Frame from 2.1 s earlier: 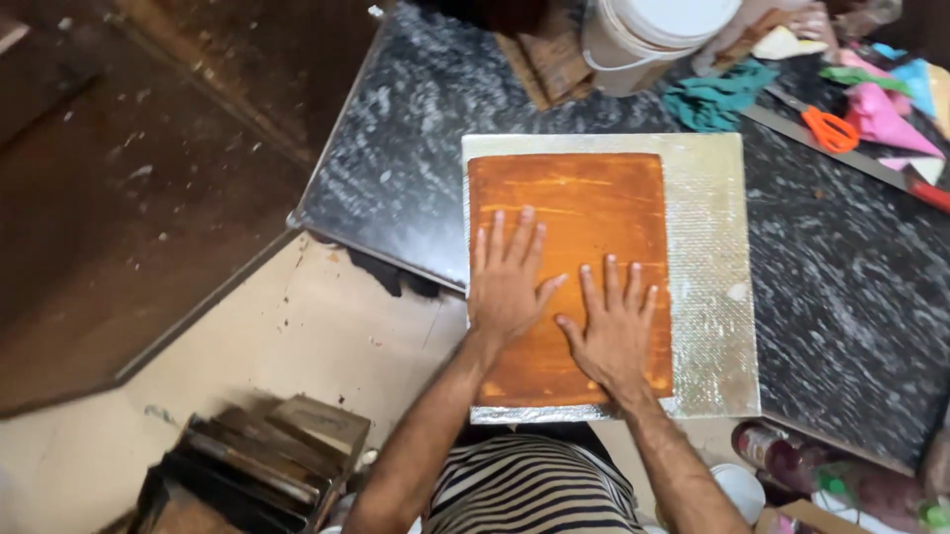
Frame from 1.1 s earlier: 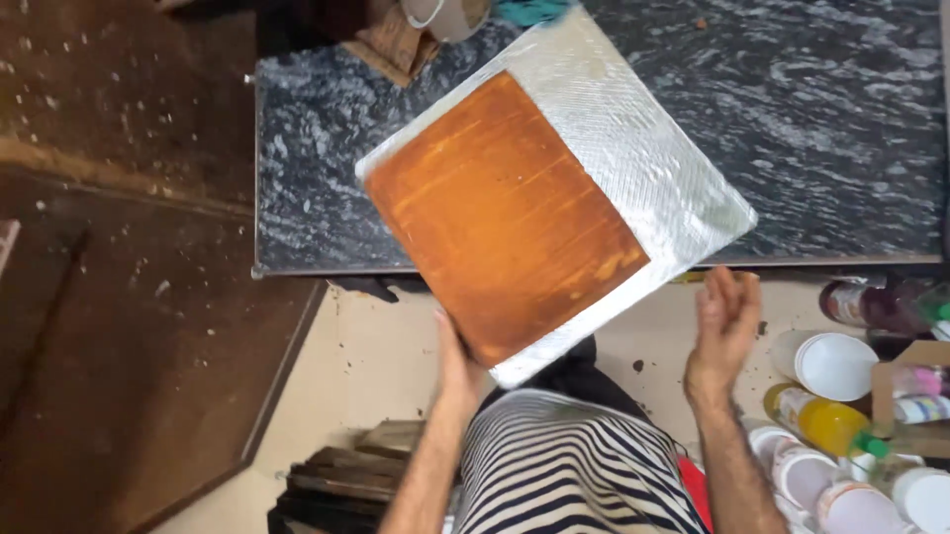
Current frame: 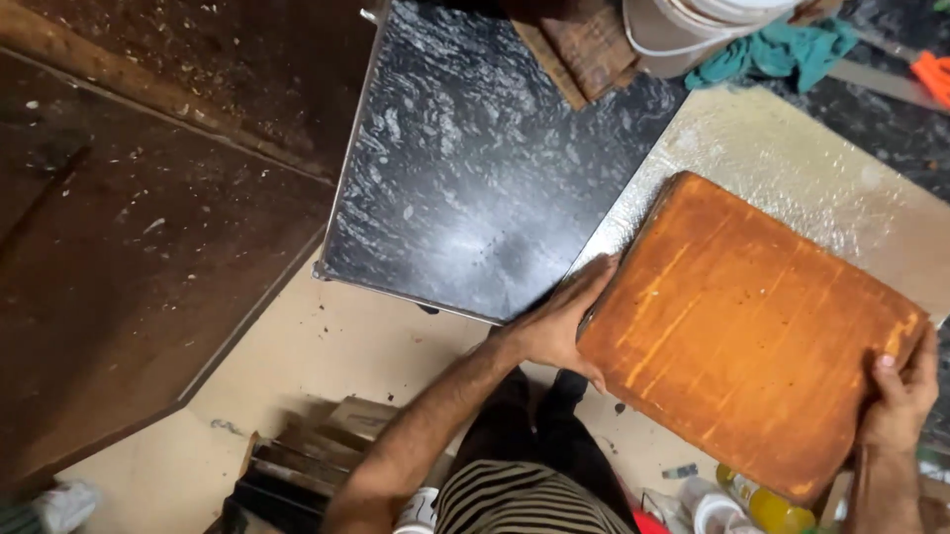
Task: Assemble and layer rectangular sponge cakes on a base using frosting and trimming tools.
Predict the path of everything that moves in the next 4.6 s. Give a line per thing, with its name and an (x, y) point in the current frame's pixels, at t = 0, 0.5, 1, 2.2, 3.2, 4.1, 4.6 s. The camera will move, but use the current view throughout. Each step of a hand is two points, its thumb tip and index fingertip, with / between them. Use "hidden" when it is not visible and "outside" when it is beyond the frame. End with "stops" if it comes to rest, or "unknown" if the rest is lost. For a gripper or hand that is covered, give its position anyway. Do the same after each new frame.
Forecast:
streaked orange sponge cake: (753, 334) (751, 323) (732, 338) (608, 298) (615, 315) (685, 287) (603, 282)
silver foil cake board: (764, 260) (776, 272) (743, 285) (652, 285) (651, 293) (636, 266) (636, 266)
long wooden-handled knife: outside outside outside outside outside outside (746, 258)
left hand: (599, 389)/(608, 256) (595, 377)/(610, 267) (628, 291)/(617, 228) (516, 371)/(486, 329) (626, 278)/(596, 223) (776, 329)/(727, 266) (721, 180)/(713, 137)
right hand: (878, 354)/(919, 320) (826, 421)/(883, 389) (752, 366)/(839, 338) (701, 409)/(706, 377) (670, 260)/(713, 197) outside (748, 365)/(759, 347)

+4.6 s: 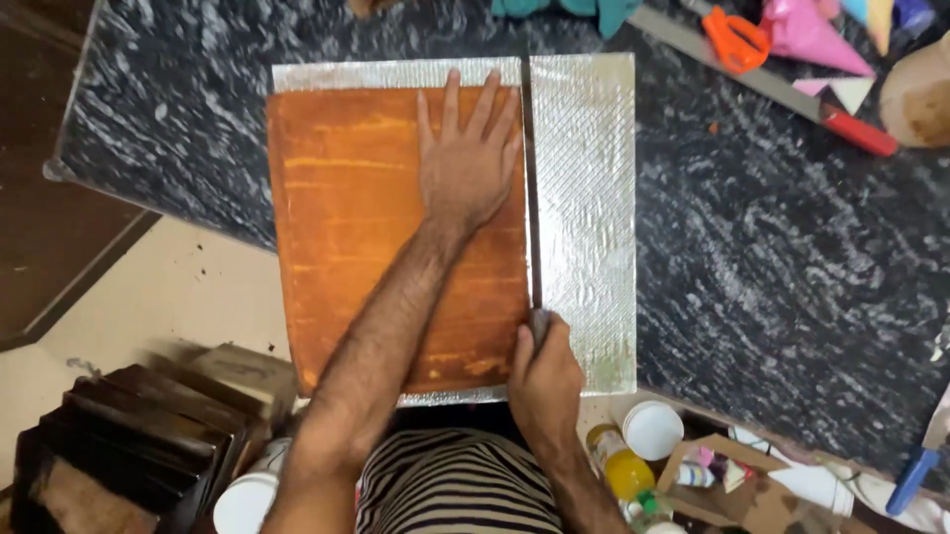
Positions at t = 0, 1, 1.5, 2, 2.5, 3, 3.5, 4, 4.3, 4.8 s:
streaked orange sponge cake: (401, 240) (382, 226) (380, 219) (364, 240) (353, 252) (360, 250) (391, 227) (388, 215) (313, 174) (294, 203)
silver foil cake board: (460, 227) (460, 227) (460, 227) (460, 227) (460, 227) (460, 227) (460, 227) (447, 226) (384, 202) (366, 237)
long wooden-handled knife: (531, 223) (529, 238) (538, 242) (522, 272) (512, 342) (518, 334) (631, 301) (682, 249) stops
thin strip of cake crust: hidden hidden hidden hidden hidden hidden (640, 216) (721, 212) stops
left hand: (519, 142)/(512, 96) (518, 140)/(515, 93) (522, 137)/(514, 98) (513, 266)/(512, 225) (504, 318)/(503, 276) (511, 327)/(512, 283) (493, 373)/(489, 336) (407, 415)/(406, 371) (305, 388)/(290, 356) (308, 393)/(329, 361)
right hand: (527, 331)/(549, 316) (523, 330)/(545, 314) (528, 331)/(548, 315) (510, 367)/(532, 360) (502, 436)/(524, 422) (500, 438)/(522, 422) (602, 392)/(628, 377) (543, 380)/(501, 349) (507, 205)/(493, 173) (612, 224)/(631, 172)

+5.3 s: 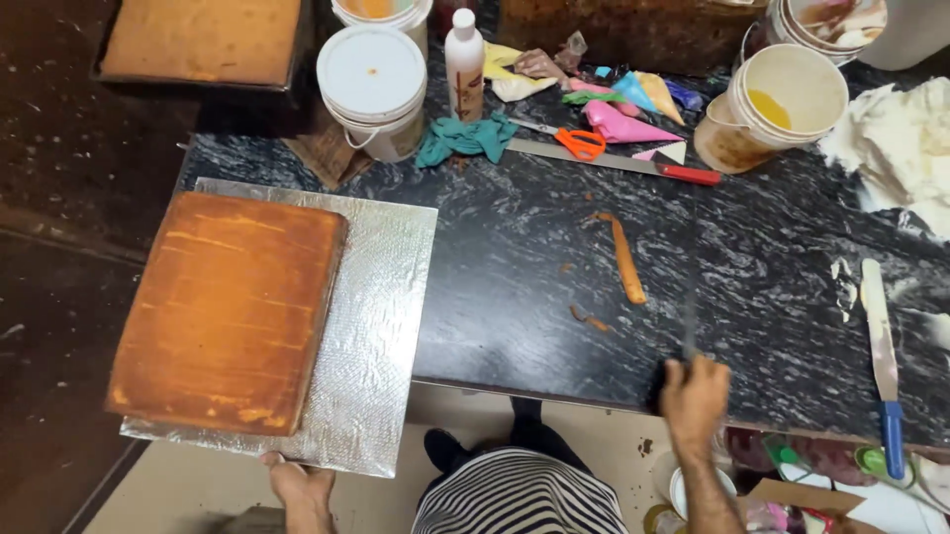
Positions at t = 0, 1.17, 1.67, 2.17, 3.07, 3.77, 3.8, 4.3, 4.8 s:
streaked orange sponge cake: (230, 311) (221, 290) stops
silver foil cake board: (289, 323) (295, 283) stops
long wooden-handled knife: (690, 304) (579, 177) (547, 181) stops
thin strip of cake crust: (625, 260) (551, 152) (501, 151) stops
black metal baking tray: (205, 44) (205, 44) outside outside (628, 323) (596, 310) (596, 302) (453, 263) (85, 49)
smooth golden sponge cake: (200, 37) (200, 37) outside outside hidden hidden hidden (626, 300) (626, 300)
left hand: (264, 451)/(288, 424) (207, 296)/(222, 286) (122, 6)/(171, 34) (21, 104)/(57, 105) (464, 311)/(470, 286) (494, 298)/(458, 328) (495, 300)/(458, 329) (280, 277)/(301, 228) (70, 159)/(15, 117)
right hand: (672, 366)/(687, 360) (619, 211)/(620, 186) unknown

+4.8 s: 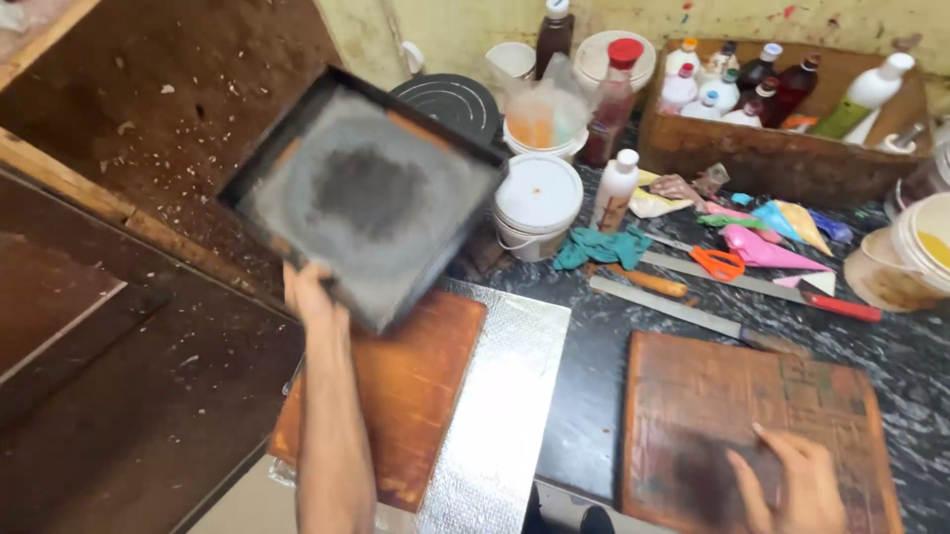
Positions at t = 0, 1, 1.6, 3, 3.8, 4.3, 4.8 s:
black metal baking tray: (364, 197) hidden (397, 217) stops
smooth golden sponge cake: (754, 445) (735, 442) (734, 445) (777, 486) (775, 470) (785, 474) (617, 494)
brown printed paper liner: (751, 442) (736, 438) (728, 439) (753, 295) (689, 299) stops
right hand: (733, 458)/(762, 434) (836, 516)/(901, 525) (869, 523)/outside (755, 305)/(744, 286) outside outside/(880, 487) (724, 454)/(686, 386)

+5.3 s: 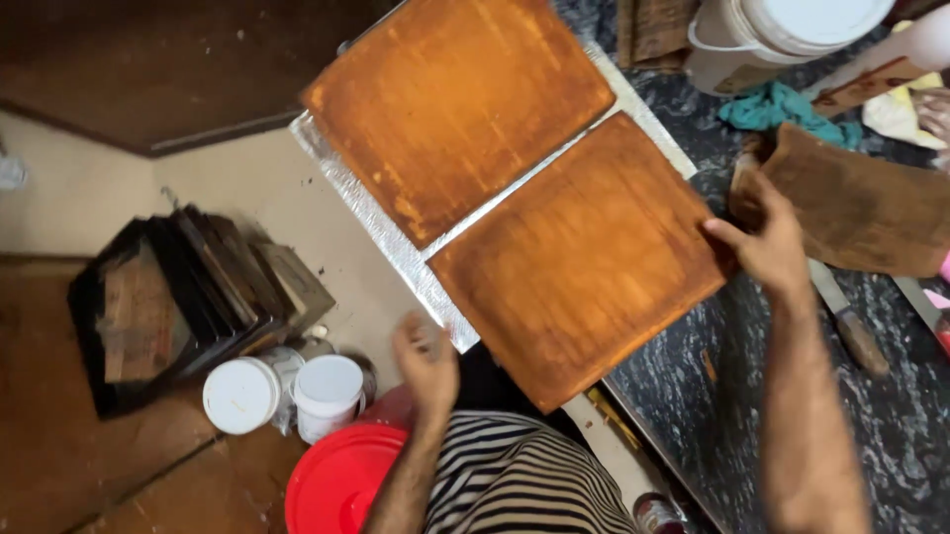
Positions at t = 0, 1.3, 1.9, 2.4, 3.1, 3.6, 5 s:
streaked orange sponge cake: (457, 107) (493, 143) (496, 114) (507, 116) (482, 130) stops
silver foil cake board: (493, 181) (493, 181) (555, 144) (578, 165) (475, 269) stops
smooth golden sponge cake: (582, 260) (651, 267) (640, 245) (637, 259) (615, 255) (615, 255) (626, 270)
brown printed paper liner: (846, 200) (846, 200) (846, 200) (914, 235) (853, 433) stops
long red-handled serrated knife: (920, 303) (920, 303) (920, 303) (920, 303) (870, 287) (763, 422) (617, 306)
left hand: (458, 324)/(425, 311) (553, 195)/(560, 130) (625, 243)/(638, 176) (621, 266)/(642, 202) (655, 260)/(673, 194) (650, 264)/(668, 204) (634, 274)/(661, 243)
right hand: (712, 236)/(745, 188) (690, 321)/(740, 285) (682, 317)/(743, 299) (837, 284)/(890, 306) (924, 378)/outside (683, 528)/outside (543, 384)/(552, 397)

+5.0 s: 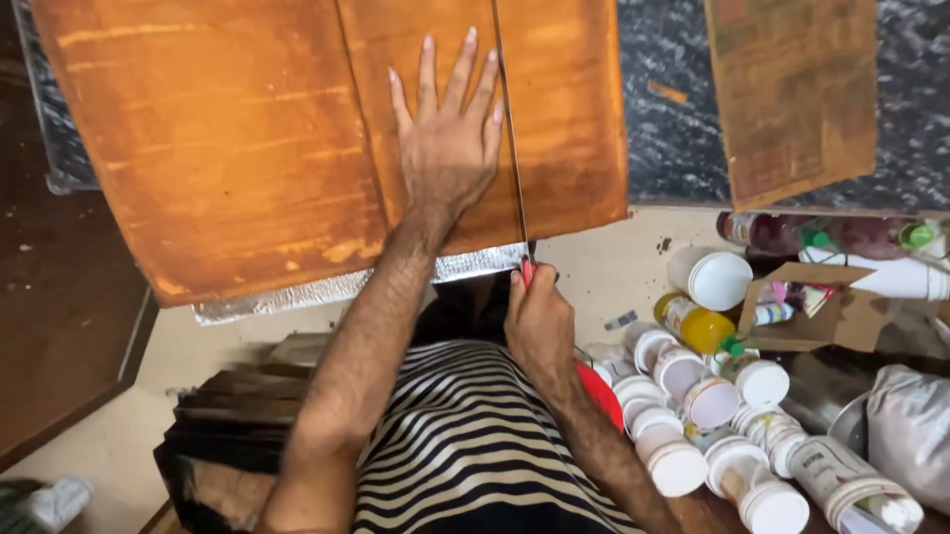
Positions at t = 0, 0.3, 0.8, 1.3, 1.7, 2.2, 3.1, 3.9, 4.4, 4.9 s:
smooth golden sponge cake: (487, 111) (484, 118) (483, 95) (480, 68) (477, 73) (479, 86) (474, 79) (477, 83) (475, 108) (483, 115)
long red-handled serrated knife: (512, 148) (514, 147) (515, 127) (511, 104) (508, 108) (508, 122) (503, 105) (508, 114) (506, 120) (514, 153)
left hand: (496, 108)/(491, 54) (496, 103)/(490, 47) (501, 98)/(496, 41) (499, 94)/(493, 39) (497, 93)/(490, 35) (494, 92)/(487, 37) (498, 95)/(488, 40) (501, 96)/(493, 41) (504, 99)/(494, 42) (506, 90)/(495, 36)
right hand: (514, 275)/(531, 277) (518, 277)/(537, 278) (512, 263)/(530, 265) (513, 261)/(530, 266) (516, 270)/(533, 273) (517, 274)/(535, 277) (512, 255)/(530, 258) (512, 256)/(531, 255) (518, 251)/(534, 253) (522, 277)/(541, 280)

